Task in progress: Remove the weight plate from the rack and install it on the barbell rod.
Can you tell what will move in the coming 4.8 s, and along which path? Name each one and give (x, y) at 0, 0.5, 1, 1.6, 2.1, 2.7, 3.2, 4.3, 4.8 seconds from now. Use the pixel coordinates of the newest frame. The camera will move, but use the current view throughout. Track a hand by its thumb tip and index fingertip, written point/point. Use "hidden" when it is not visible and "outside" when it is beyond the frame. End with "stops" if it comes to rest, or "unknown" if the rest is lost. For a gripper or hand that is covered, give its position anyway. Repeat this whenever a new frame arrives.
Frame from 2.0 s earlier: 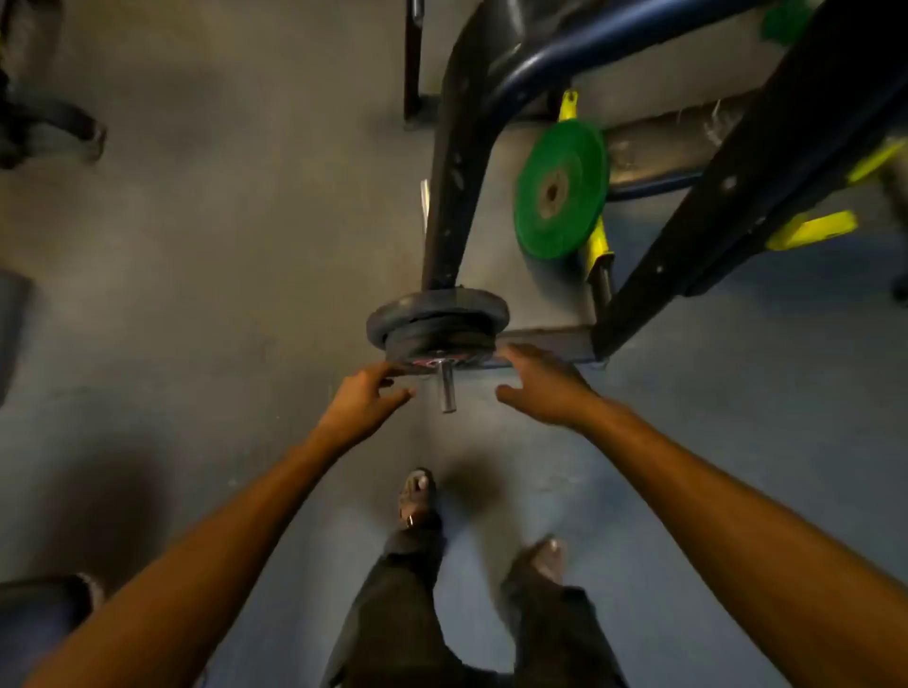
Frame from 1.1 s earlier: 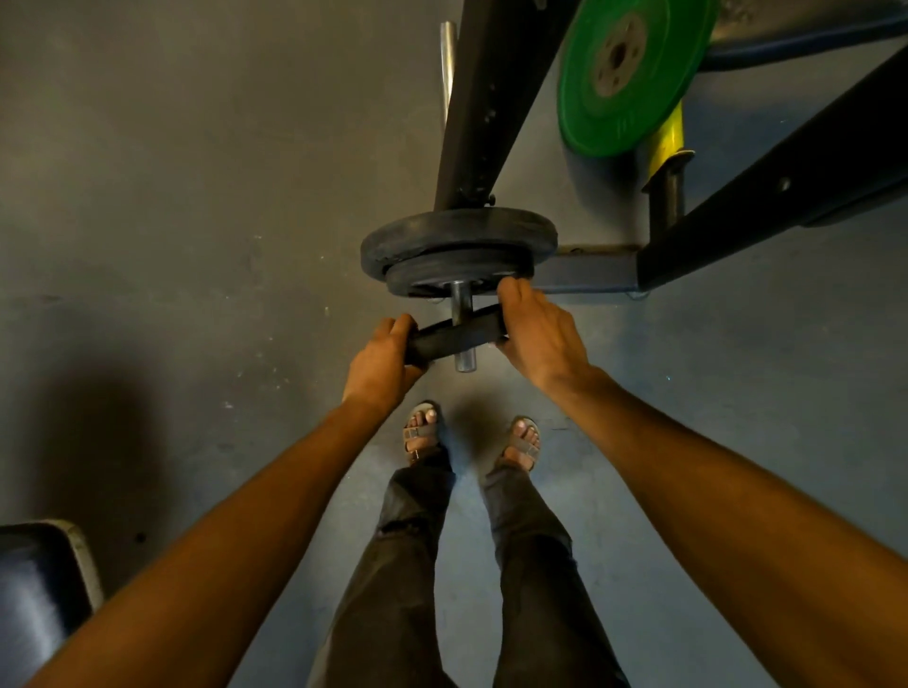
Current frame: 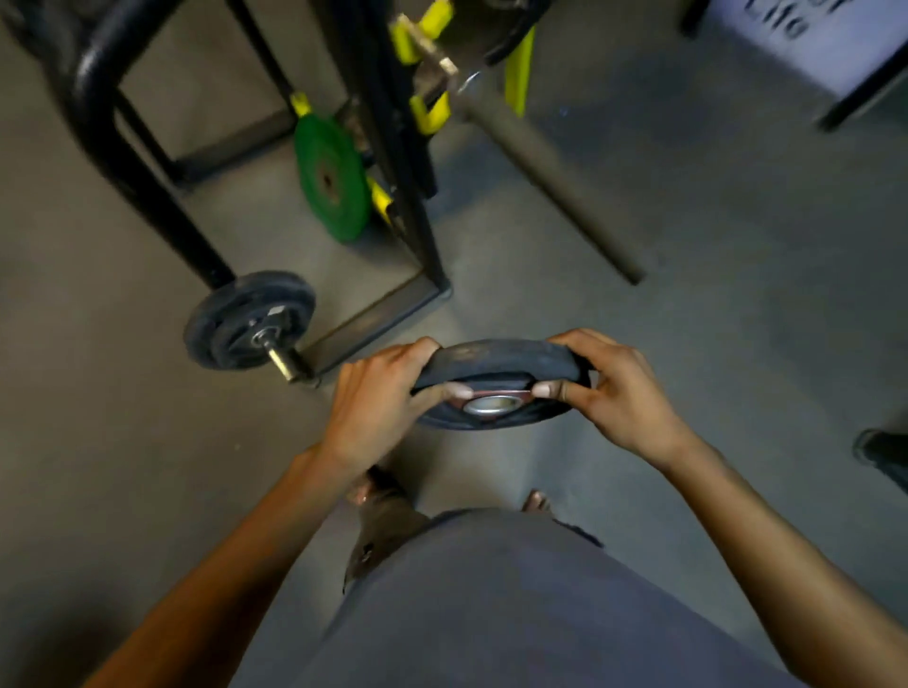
black weight plate with red center: (497, 386) (718, 346) (676, 269) (605, 204) (582, 196) (488, 91) stops
black weight plate with white label: (260, 331) (260, 331) (260, 331) (260, 331) (260, 331) (260, 331) (260, 331) (266, 328) (291, 360)
left hand: (473, 395)/(437, 365) (717, 349)/(636, 320) (670, 278)/(619, 258) (610, 210)/(557, 198) (576, 194)/(555, 222) (488, 55)/(472, 110) (492, 196)/(475, 218) (248, 350)/(211, 331) (266, 372)/(254, 362)
right hand: (534, 388)/(542, 355) (786, 333)/(781, 296) (735, 249)/(731, 222) (657, 175)/(646, 142) (661, 147)/(628, 185) (548, 25)/(530, 80) (520, 112)/(512, 98) (288, 317)/(267, 295) (300, 338)/(285, 334)

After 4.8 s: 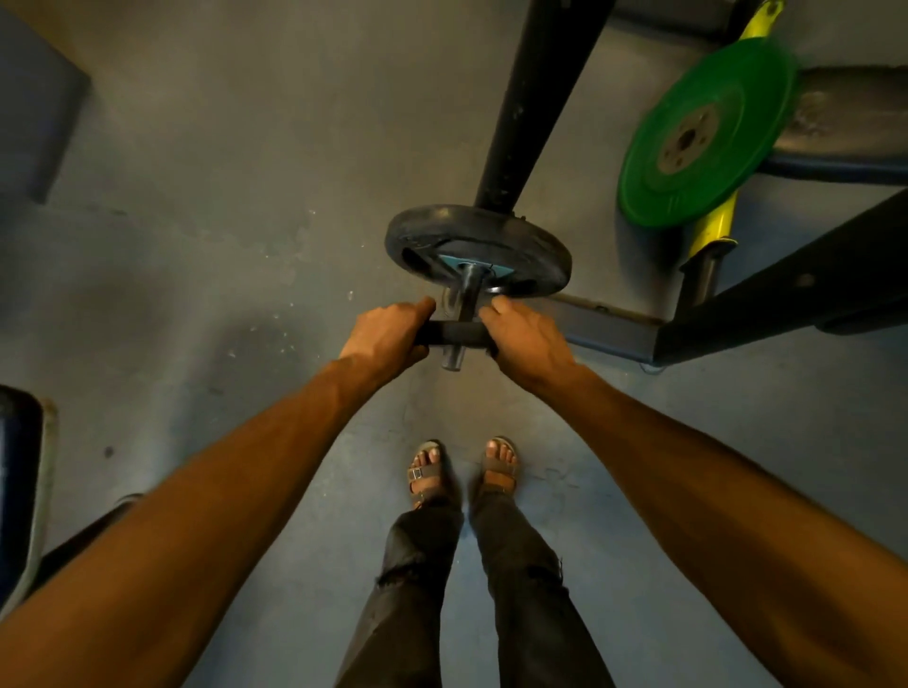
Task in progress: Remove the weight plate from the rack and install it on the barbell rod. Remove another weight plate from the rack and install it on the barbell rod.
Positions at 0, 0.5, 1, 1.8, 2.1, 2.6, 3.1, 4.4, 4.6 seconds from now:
black weight plate with white label: (457, 333) (473, 633) outside outside outside outside outside outside outside
left hand: (424, 345)/(424, 321) outside/(428, 631) unknown
right hand: (492, 343)/(483, 321) outside/(534, 635) unknown

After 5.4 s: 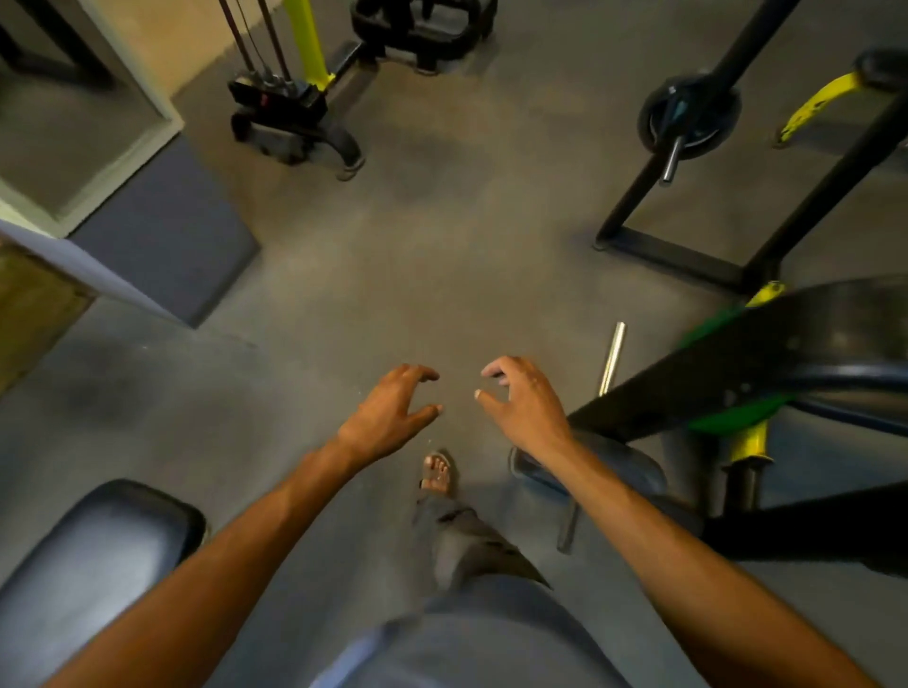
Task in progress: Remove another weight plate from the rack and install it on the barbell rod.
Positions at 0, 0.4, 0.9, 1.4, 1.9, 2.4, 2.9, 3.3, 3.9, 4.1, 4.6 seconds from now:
plain black weight plate: hidden hidden hidden (699, 86) (699, 86) (699, 86) (704, 83) (694, 103) (689, 109) (686, 108) (741, 39)
left hand: (440, 408)/(436, 377) (414, 195)/(413, 181) (482, 36)/(487, 33) outside outside outside/(743, 6) (739, 31)/(741, 50) (733, 56)/(734, 80) (723, 80)/(723, 91) (721, 82)/(719, 91) outside/(779, 10)
right hand: (477, 396)/(485, 380) (452, 201)/(459, 195) (508, 50)/(518, 51) outside/(618, 1) outside (731, 2)/(732, 7) (722, 34)/(713, 43) (701, 50)/(694, 66) (692, 67)/(692, 75) (692, 68)/(691, 76) (744, 8)/(744, 20)

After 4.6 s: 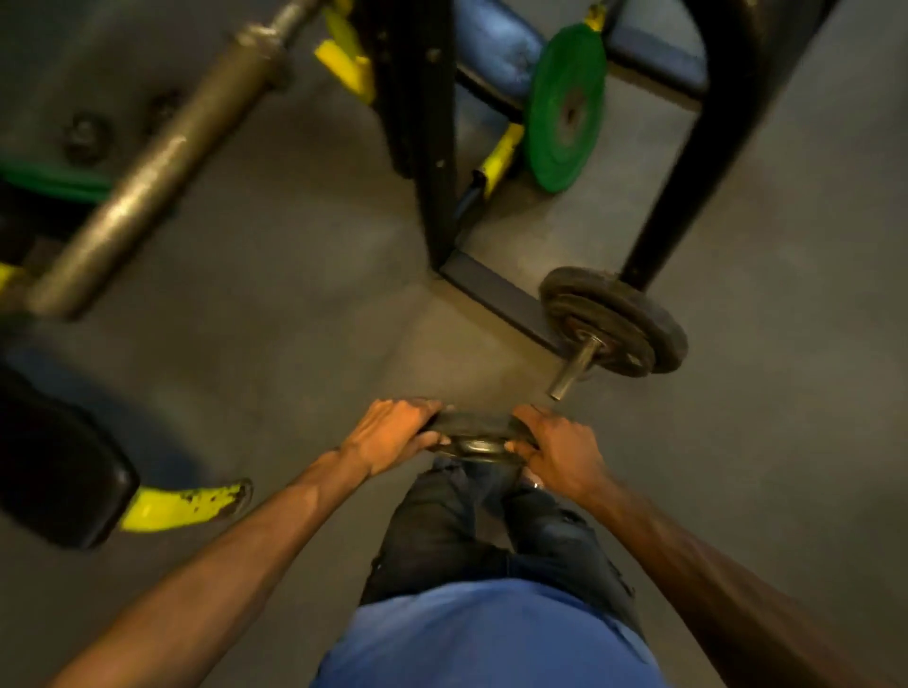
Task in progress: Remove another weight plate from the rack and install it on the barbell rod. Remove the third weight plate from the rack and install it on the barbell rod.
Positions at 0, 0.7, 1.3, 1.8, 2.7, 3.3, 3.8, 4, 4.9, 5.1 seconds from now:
plain black weight plate: (478, 434) (124, 442) (72, 322) (114, 257) (202, 104) (231, 55) stops
black weight plate with red center: (599, 335) (599, 335) (599, 335) (599, 335) (599, 335) (599, 335) (599, 335) (599, 335) (591, 333) (576, 348)
left hand: (446, 436)/(442, 417) (14, 489)/(13, 448) outside (28, 240)/(42, 212) (26, 17)/(157, 79) (60, 51)/(95, 60) (295, 315)/(337, 282) (432, 345)/(451, 318) (553, 338)/(567, 307) (542, 351)/(555, 327)
right hand: (512, 443)/(514, 421) outside/(8, 455) outside outside (121, 79)/(216, 146) (230, 129)/(264, 153) (379, 335)/(424, 328) (492, 405)/(538, 397) (611, 356)/(626, 348) (597, 361)/(611, 350)

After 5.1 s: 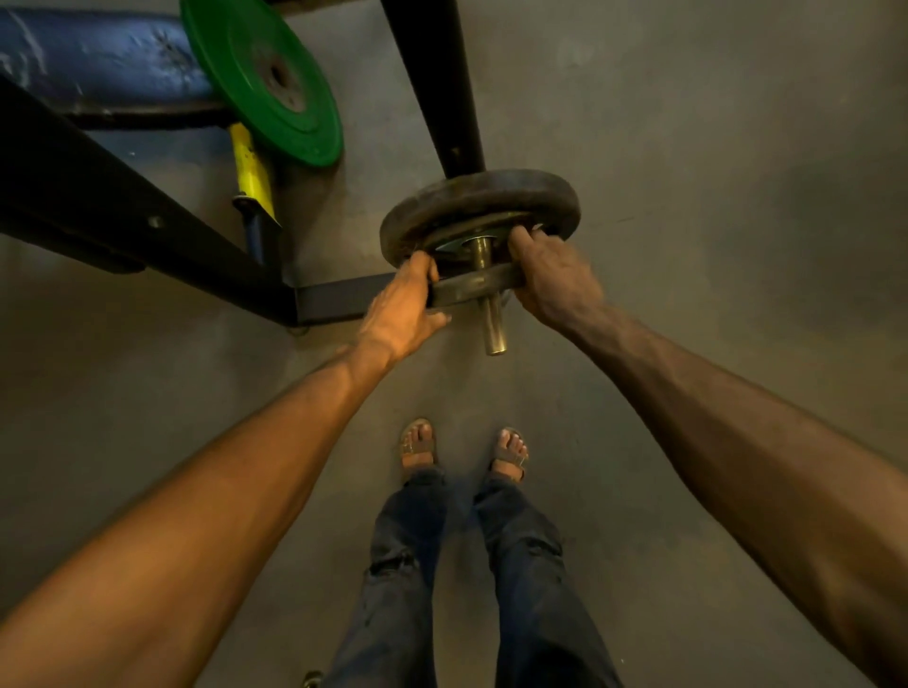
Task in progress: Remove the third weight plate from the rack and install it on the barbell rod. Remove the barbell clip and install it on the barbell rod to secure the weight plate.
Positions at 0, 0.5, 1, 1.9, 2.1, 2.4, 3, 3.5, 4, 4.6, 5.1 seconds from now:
black weight plate with red center: (477, 284) (488, 402) outside outside outside outside outside outside outside stops
left hand: (447, 318)/(437, 283) (445, 424)/(443, 392) outside outside outside outside outside unknown
right hand: (508, 280)/(511, 257) (518, 409)/(520, 392) outside outside outside outside unknown

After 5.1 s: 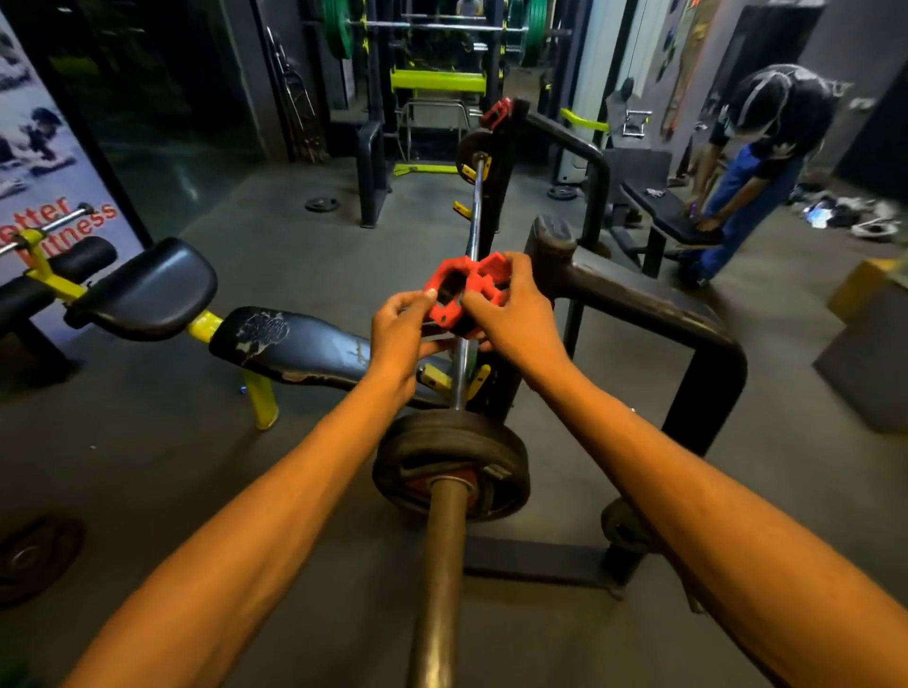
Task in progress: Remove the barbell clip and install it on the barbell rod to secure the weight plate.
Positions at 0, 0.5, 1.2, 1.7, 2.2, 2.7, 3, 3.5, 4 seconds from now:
red barbell clip: (465, 291) (430, 577) outside (432, 686) (444, 554) (447, 502) (444, 504) (444, 506) (450, 526)
left hand: (434, 297)/(436, 302) (397, 585)/(412, 582) outside outside (419, 575)/(423, 567) (428, 518)/(439, 527) (421, 492)/(440, 510) (418, 496)/(427, 512) (453, 534)/(444, 510)
right hand: (464, 296)/(489, 263) (478, 602)/(455, 504) outside outside (467, 586)/(463, 598) (471, 512)/(459, 522) (432, 498)/(445, 506) (425, 503)/(446, 504) (500, 559)/(514, 575)

